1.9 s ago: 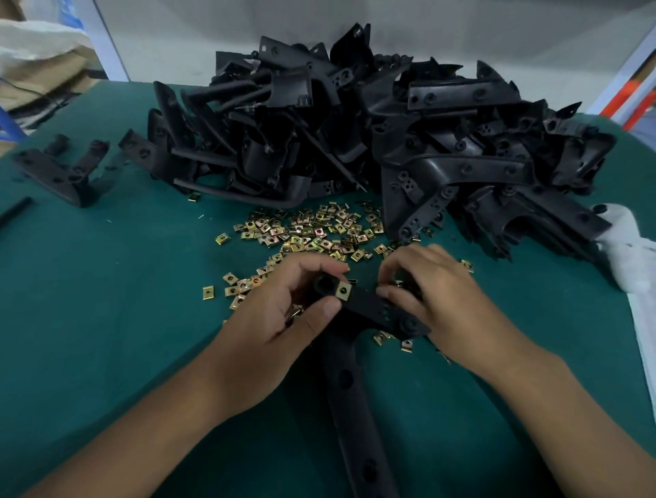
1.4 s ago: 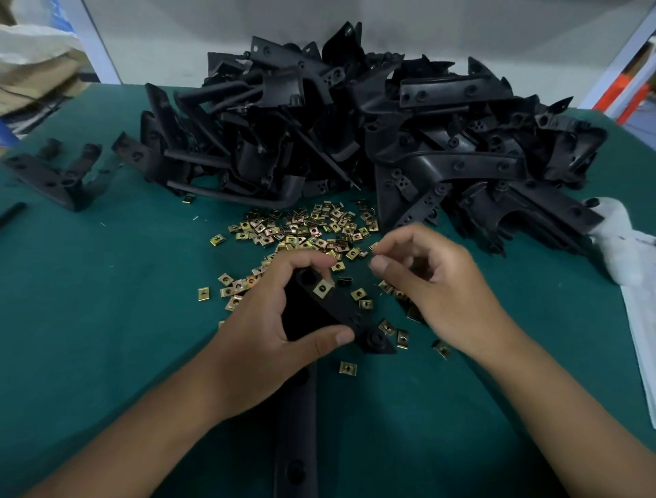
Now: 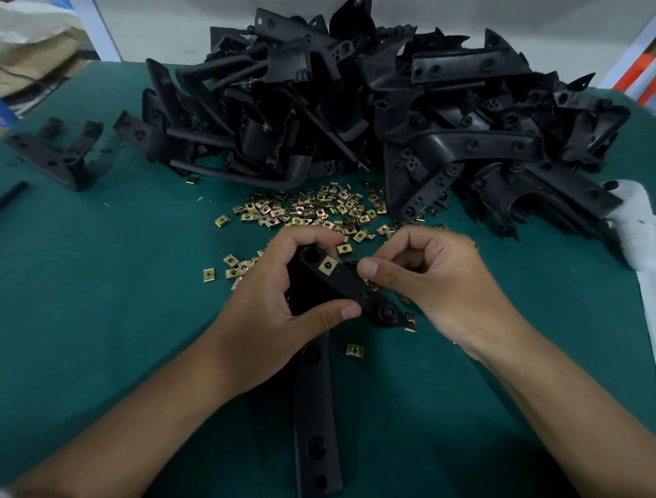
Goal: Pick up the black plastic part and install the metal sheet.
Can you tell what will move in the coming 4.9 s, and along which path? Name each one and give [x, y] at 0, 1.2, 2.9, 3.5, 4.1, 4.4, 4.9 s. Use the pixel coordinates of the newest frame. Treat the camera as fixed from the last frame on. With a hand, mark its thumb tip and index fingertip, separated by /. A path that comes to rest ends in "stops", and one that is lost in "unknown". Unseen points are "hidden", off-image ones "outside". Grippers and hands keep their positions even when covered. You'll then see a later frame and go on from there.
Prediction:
black plastic bracket: [404, 169] [404, 169] [404, 169] [403, 170] [382, 162] [323, 278] [256, 299]
brass metal clip: [364, 275] [362, 299] hidden hidden hidden hidden hidden
right hand: [361, 264]/[375, 268] [354, 279]/[370, 281] unknown

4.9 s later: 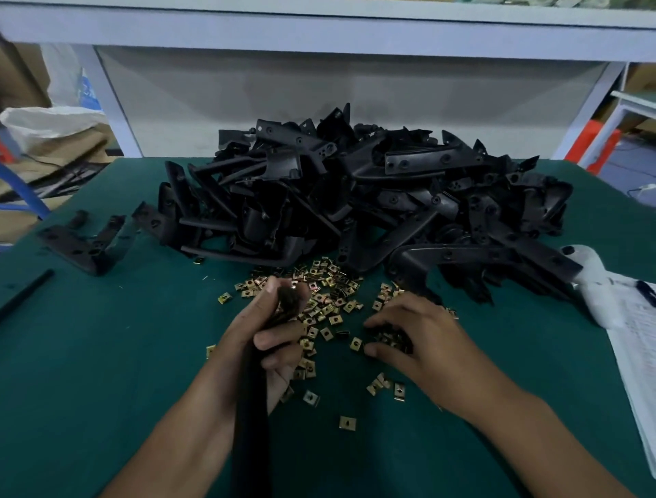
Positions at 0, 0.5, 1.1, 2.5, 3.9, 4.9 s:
black plastic bracket: [254, 380] [288, 390] [306, 375] [349, 383] [347, 416] [346, 410]
brass metal clip: hidden hidden hidden [390, 294] [370, 335] [362, 340]
left hand: [275, 294]/[290, 287] [323, 355]/[314, 304] [319, 306]/[333, 304] [361, 355]/[342, 313] [370, 364]/[364, 355] [364, 356]/[363, 327]
right hand: [364, 347]/[362, 323] [374, 335]/[368, 323] [411, 289]/[396, 280] [397, 295]/[381, 285] [377, 331]/[379, 332] [402, 304]/[383, 300]

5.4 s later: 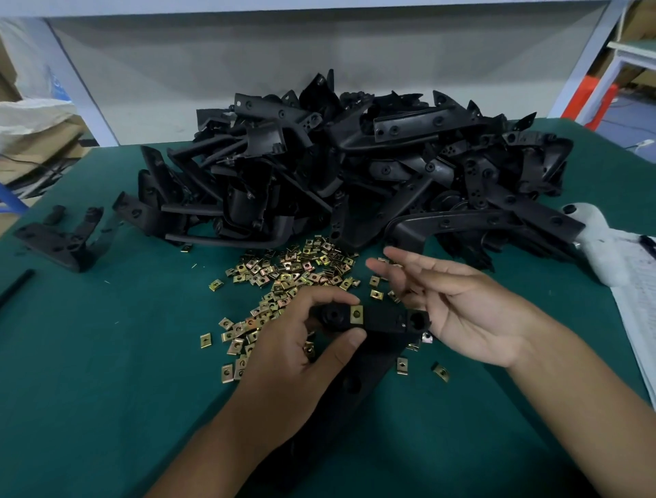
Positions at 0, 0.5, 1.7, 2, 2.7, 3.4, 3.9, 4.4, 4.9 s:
black plastic bracket: [350, 384] [350, 381] [340, 374] [333, 364] outside hidden hidden hidden hidden
black plastic bracket: [379, 218] [379, 218] [379, 218] [379, 218] [379, 218] [379, 218] [379, 218] [368, 222] [312, 253]
brass metal clip: [357, 314] [355, 314] [338, 304] [326, 295] outside hidden hidden hidden hidden
brass metal clip: hidden [407, 271] [380, 300] [368, 291] outside hidden hidden hidden hidden
left hand: [359, 331]/[356, 299] [359, 330]/[356, 299] [352, 327]/[336, 296] [342, 316]/[326, 289] outside outside [329, 308]/[333, 309] [310, 295]/[322, 294] [252, 265]/[254, 255]
right hand: [408, 270]/[382, 254] [406, 262]/[394, 262] [391, 280]/[381, 291] [372, 323]/[363, 287] unknown

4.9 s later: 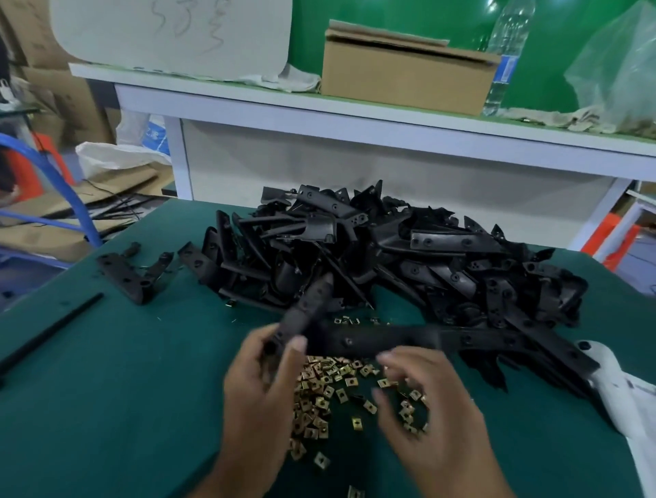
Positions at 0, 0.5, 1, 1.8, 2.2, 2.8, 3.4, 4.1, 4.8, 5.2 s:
black plastic bracket: [348, 339] [360, 438] [363, 475] [371, 493] [387, 488] [386, 495] [382, 486] [374, 468] stops
brass metal clip: hidden hidden hidden [403, 376] [397, 401] [395, 409] [383, 404] [379, 391] stops
brass metal clip: hidden hidden hidden hidden hidden hidden hidden [412, 384] [411, 395] [411, 400]
left hand: [304, 341]/[304, 332] [357, 397]/[362, 366] [363, 453]/[376, 418] [374, 451]/[387, 409] [383, 450]/[377, 398] [380, 437]/[379, 400] [370, 422]/[371, 386] [362, 407]/[368, 370] stops
right hand: [371, 395]/[372, 348] [374, 414]/[368, 392] [391, 404]/[380, 378] [412, 376]/[394, 368] [401, 394]/[393, 388] [401, 398]/[387, 396] [412, 382]/[386, 396] [419, 388]/[403, 371] [416, 395]/[404, 385] [417, 398]/[410, 394]

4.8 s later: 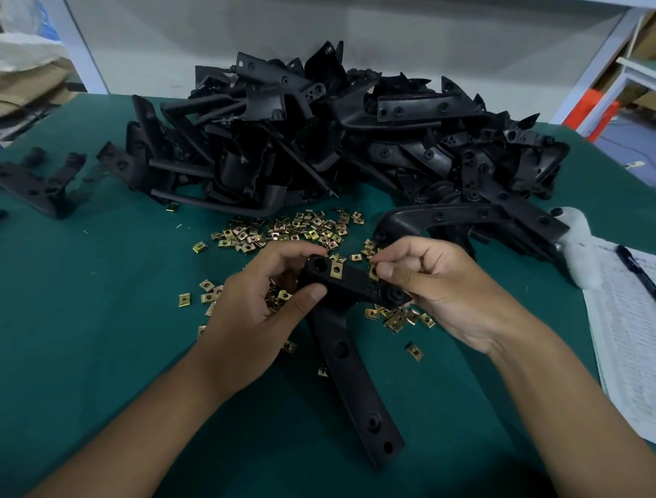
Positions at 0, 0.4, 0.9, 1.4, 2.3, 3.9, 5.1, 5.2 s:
left hand: [321, 288]/[323, 253] [322, 289]/[323, 254] [323, 289]/[324, 253] [319, 283]/[317, 253] [316, 277]/[313, 248] outside [252, 211]/[236, 174] [246, 212]/[235, 186]
right hand: [380, 269]/[367, 262] [381, 274]/[375, 271] [380, 284]/[374, 279] [382, 267]/[374, 261] [357, 295]/[366, 263] unknown

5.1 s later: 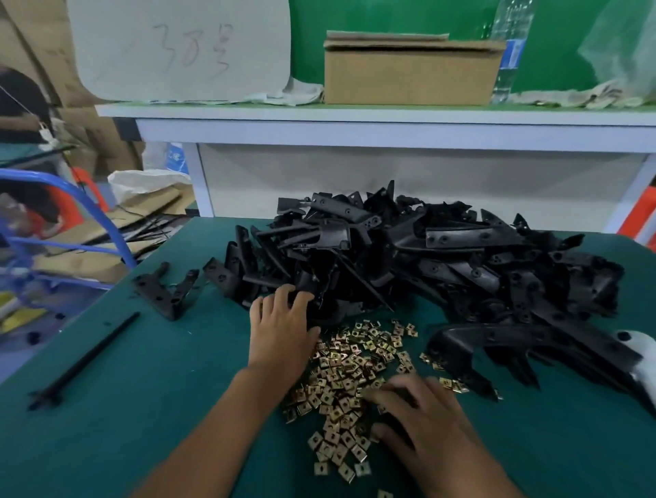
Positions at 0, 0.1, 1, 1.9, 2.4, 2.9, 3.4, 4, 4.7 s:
black plastic bracket: [302, 318] [306, 316] [312, 380] [369, 463] [376, 487] outside outside outside outside
brass metal clip: hidden hidden hidden [426, 371] [421, 384] [405, 417] [406, 426] [406, 430] [397, 433]
left hand: [319, 321]/[308, 289] [313, 321]/[306, 299] [319, 346]/[347, 341] [386, 422]/[398, 414] [398, 438]/[397, 428] [402, 448]/[394, 444] [412, 469]/[407, 470] [408, 459]/[405, 461] [400, 451]/[391, 452]
right hand: [369, 419]/[359, 381] [372, 432]/[356, 392] [381, 432]/[378, 417] [425, 374]/[421, 371] [418, 384]/[417, 385] [406, 411]/[425, 423] [409, 414]/[426, 425] [403, 415]/[418, 422] [404, 403]/[407, 427]

